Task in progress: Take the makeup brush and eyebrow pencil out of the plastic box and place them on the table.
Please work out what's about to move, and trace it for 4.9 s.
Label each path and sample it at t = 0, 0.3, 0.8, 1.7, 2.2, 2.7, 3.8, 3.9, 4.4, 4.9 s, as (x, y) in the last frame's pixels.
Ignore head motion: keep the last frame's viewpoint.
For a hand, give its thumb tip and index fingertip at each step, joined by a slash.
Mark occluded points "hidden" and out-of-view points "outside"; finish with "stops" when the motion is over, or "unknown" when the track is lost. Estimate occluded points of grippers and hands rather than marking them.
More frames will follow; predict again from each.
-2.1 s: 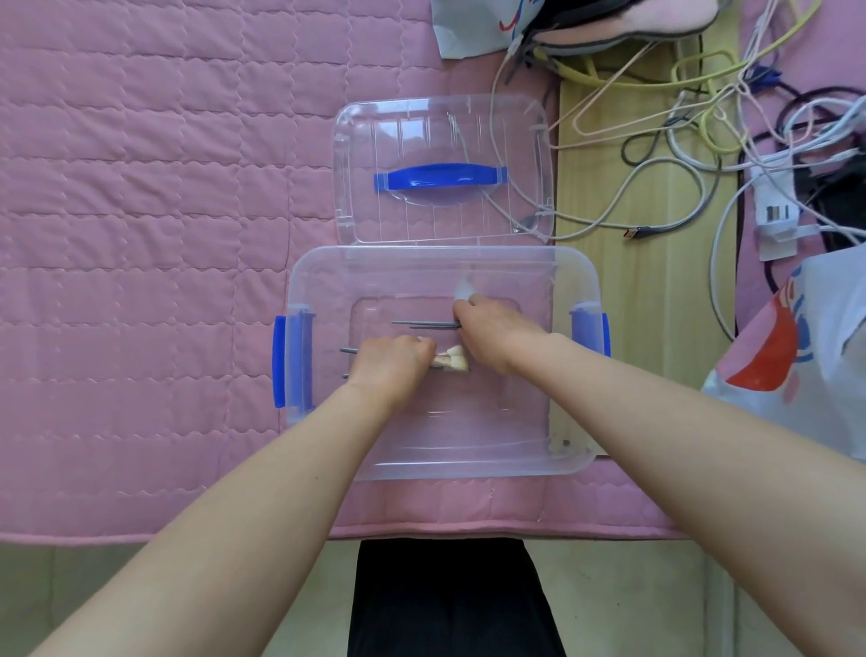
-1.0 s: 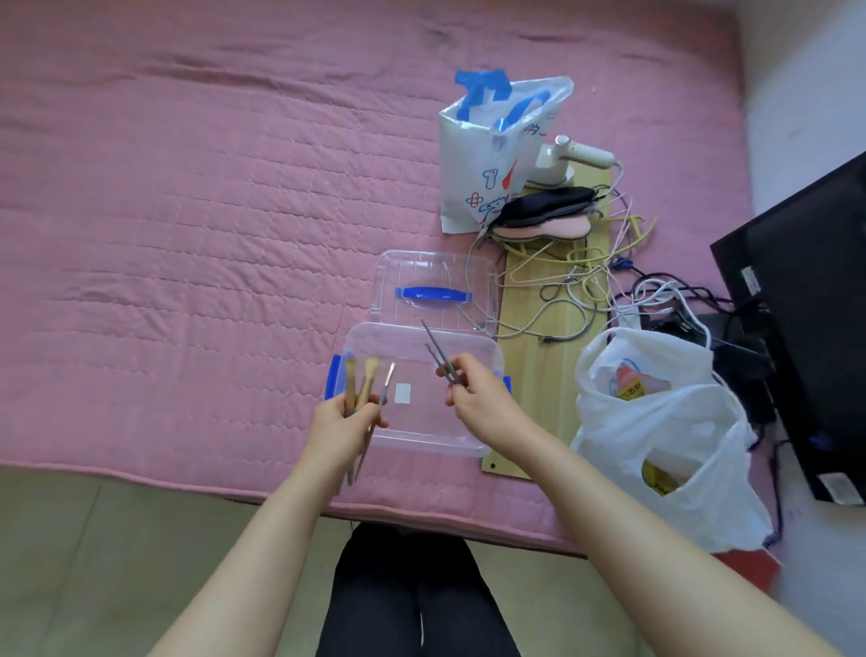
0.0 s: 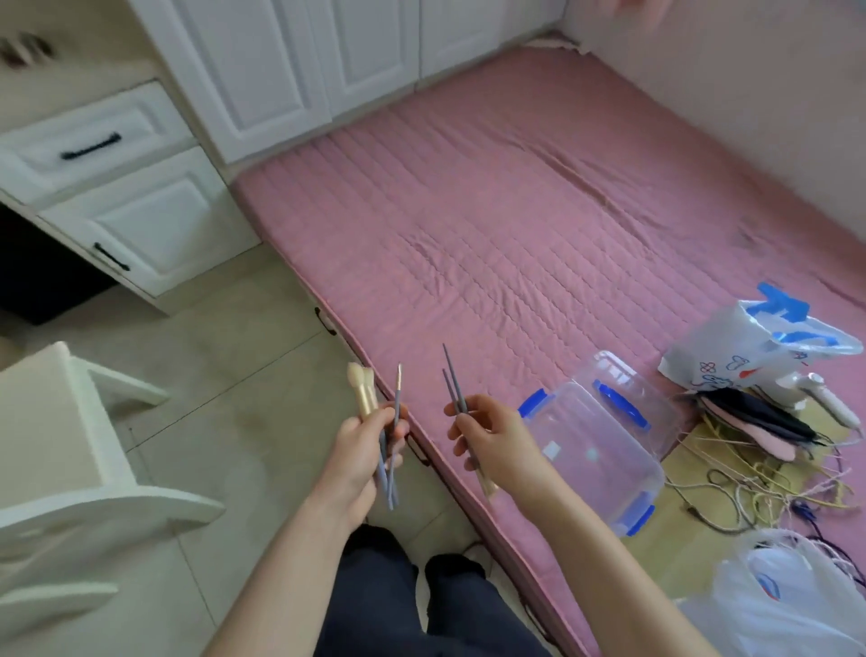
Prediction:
bunch of thick grey and gold makeup brushes: (379, 433) (225, 407) (86, 380) (38, 132) outside outside (75, 30) (77, 32) (84, 27) (74, 21)
pair of thin grey makeup brushes: (465, 417) (329, 386) (195, 320) (104, 110) (28, 55) (25, 23) (101, 31) (102, 30) (101, 34) (92, 28)
left hand: (394, 412)/(404, 415) (243, 380)/(250, 385) (110, 343)/(114, 355) (2, 103)/(53, 117) outside outside (75, 32)/(79, 27) (76, 31)/(82, 29) (72, 29)/(77, 32) (69, 24)/(71, 24)
right hand: (465, 420)/(445, 417) (328, 385)/(307, 384) (178, 323)/(175, 334) (86, 104)/(83, 121) (23, 56)/(2, 56) (19, 18)/(5, 20) (98, 32)/(97, 34) (98, 29)/(98, 32) (98, 28)/(104, 31) (91, 23)/(96, 28)

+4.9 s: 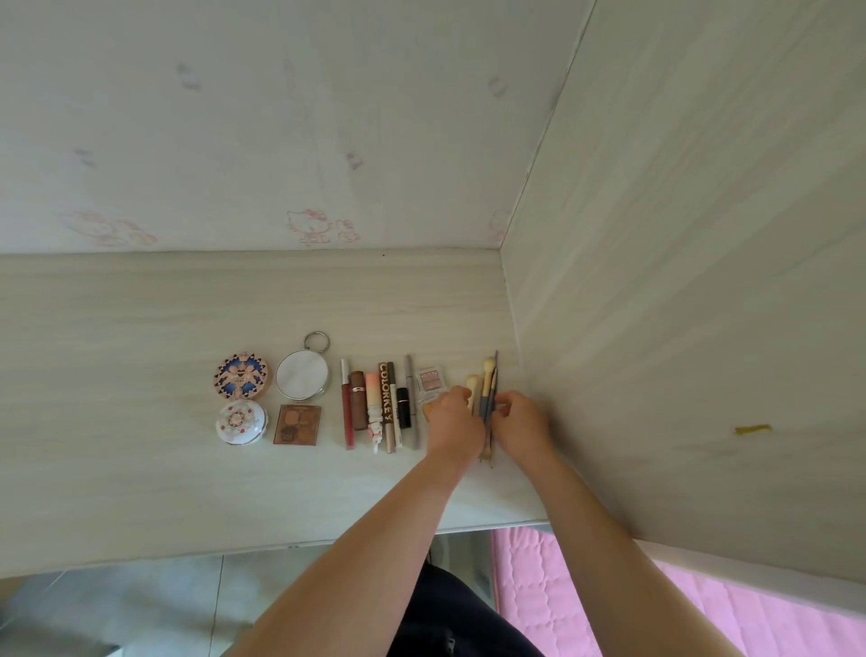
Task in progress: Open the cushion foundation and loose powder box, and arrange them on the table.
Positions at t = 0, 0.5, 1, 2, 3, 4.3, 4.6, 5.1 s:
rose gold compact with blue patterned lid: (241, 375) (241, 375) (241, 375) (239, 376) (193, 352) outside outside (28, 347)
left hand: (470, 413)/(468, 390) (397, 406)/(409, 393) (277, 411)/(287, 396) (231, 386)/(228, 370) (194, 354)/(196, 335) outside/(6, 365) outside/(27, 358) outside/(56, 334)
right hand: (498, 412)/(494, 401) (464, 409)/(463, 394) (343, 400)/(347, 385) (246, 381)/(270, 368) (204, 331)/(212, 331) outside outside/(4, 338) (2, 367)/(13, 324)

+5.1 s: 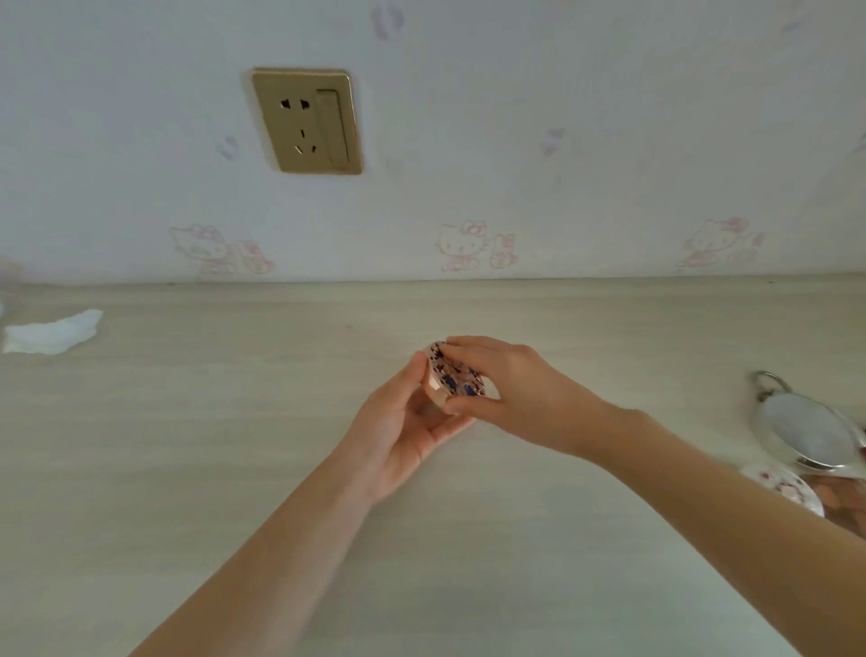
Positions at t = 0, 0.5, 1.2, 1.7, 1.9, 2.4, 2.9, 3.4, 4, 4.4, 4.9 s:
rose gold compact with blue patterned lid: (453, 377) (444, 426) (464, 473) (453, 476) (454, 473) (454, 473) (450, 478) (440, 450) (428, 361) (428, 357) (425, 352)
left hand: (430, 357)/(454, 364) (419, 417)/(457, 418) (422, 487)/(417, 455) (446, 538)/(450, 493) (447, 536)/(449, 494) (446, 529)/(455, 489) (435, 532)/(435, 485) (427, 497)/(427, 466) (416, 399)/(414, 386) (413, 393)/(415, 373) (410, 385)/(407, 362)
right hand: (442, 401)/(434, 346) (456, 428)/(430, 397) (476, 433)/(460, 440) (441, 432)/(434, 441) (454, 421)/(437, 423) (454, 427)/(434, 430) (492, 485)/(508, 426) (442, 497)/(471, 436) (440, 398)/(444, 364) (438, 393)/(444, 360) (434, 390)/(439, 349)

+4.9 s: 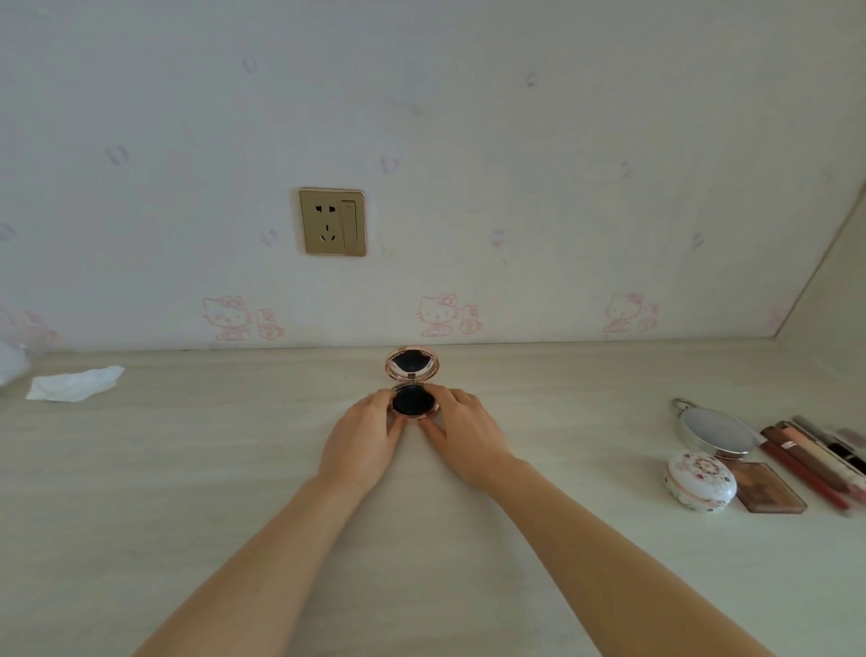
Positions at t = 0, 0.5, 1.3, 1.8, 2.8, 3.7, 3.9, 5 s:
silver cushion compact with ring: (716, 431) (716, 431) (721, 428) (705, 423) (635, 373) (462, 450) (449, 455) (425, 450)
left hand: (402, 408)/(399, 393) (447, 417)/(449, 394) (663, 414)/(651, 414) (701, 422)/(674, 431) (638, 358)/(644, 376) (472, 477)/(465, 435) (457, 484)/(453, 438) (438, 486)/(424, 436)
right hand: (422, 413)/(425, 383) (511, 420)/(507, 393) (738, 438)/(734, 410) (699, 441)/(716, 421) (651, 353)/(647, 349) (480, 474)/(479, 455) (455, 489)/(457, 445) (440, 485)/(400, 439)

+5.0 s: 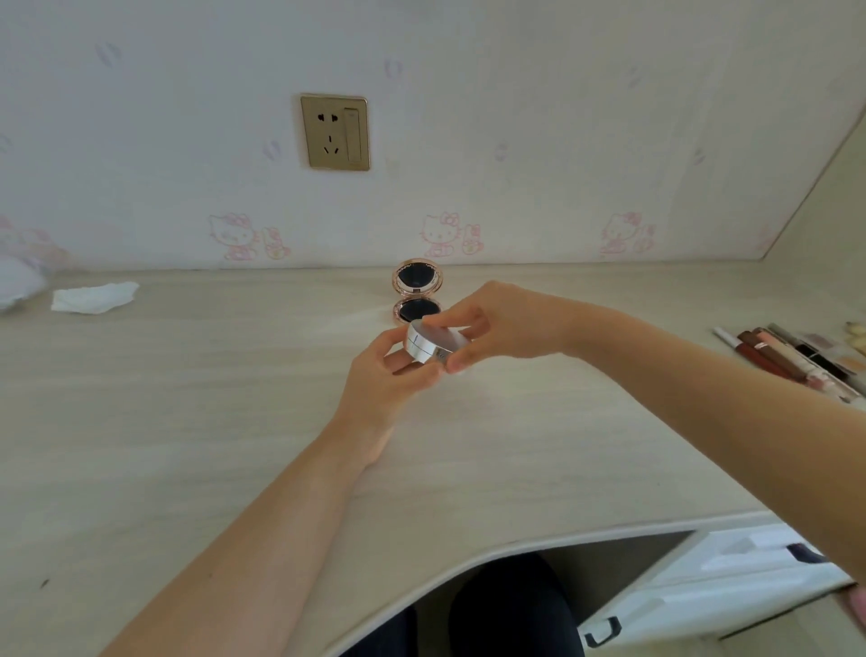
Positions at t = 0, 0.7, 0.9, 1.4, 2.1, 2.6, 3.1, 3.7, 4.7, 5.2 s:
silver cushion compact with ring: (434, 343) (437, 347) (439, 348) (443, 343) (432, 365) (438, 398) (439, 403) (434, 394) (430, 397) (421, 395)
left hand: (447, 370)/(433, 334) (444, 372)/(444, 338) (447, 372)/(443, 336) (448, 374)/(444, 334) (452, 403)/(449, 349) (440, 446)/(443, 359) (430, 433)/(431, 411) (428, 436)/(433, 418) (418, 434)/(422, 406) (423, 429)/(408, 388)
right hand: (449, 367)/(413, 331) (441, 382)/(439, 349) (448, 369)/(440, 351) (462, 327)/(428, 326) (450, 331)/(423, 323) (454, 368)/(416, 352) (442, 377)/(418, 364) (433, 347)/(431, 362) (443, 355)/(440, 328) (432, 421)/(435, 373)

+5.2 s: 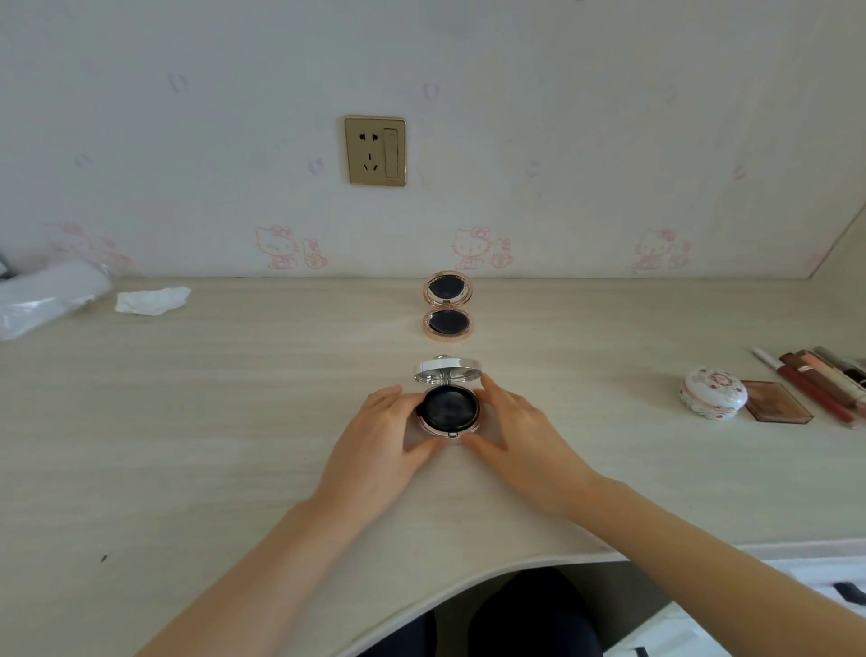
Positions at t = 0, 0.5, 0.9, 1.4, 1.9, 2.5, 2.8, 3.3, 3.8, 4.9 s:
silver cushion compact with ring: (448, 401) (395, 357) (384, 326) (387, 313) stops
white floral loose powder jar: (713, 393) (713, 393) (713, 393) (713, 393) (713, 393) (713, 393) (713, 393) (713, 393) (709, 389) (581, 361)
left hand: (450, 434)/(436, 393) (393, 382)/(390, 354) (382, 344)/(383, 324) (381, 334)/(381, 313) (379, 338)/(368, 303) (464, 377)/(461, 353) (564, 405)/(563, 381) (673, 406)/(664, 367) (706, 412)/(684, 375) (586, 378)/(579, 338)
right hand: (459, 426)/(463, 380) (405, 375)/(409, 334) (397, 340)/(404, 331) (400, 348)/(403, 326) (407, 352)/(408, 325) (537, 392)/(537, 348) (638, 416)/(636, 374) (730, 403)/(727, 359) (726, 396)/(719, 365) (606, 353)/(590, 333)

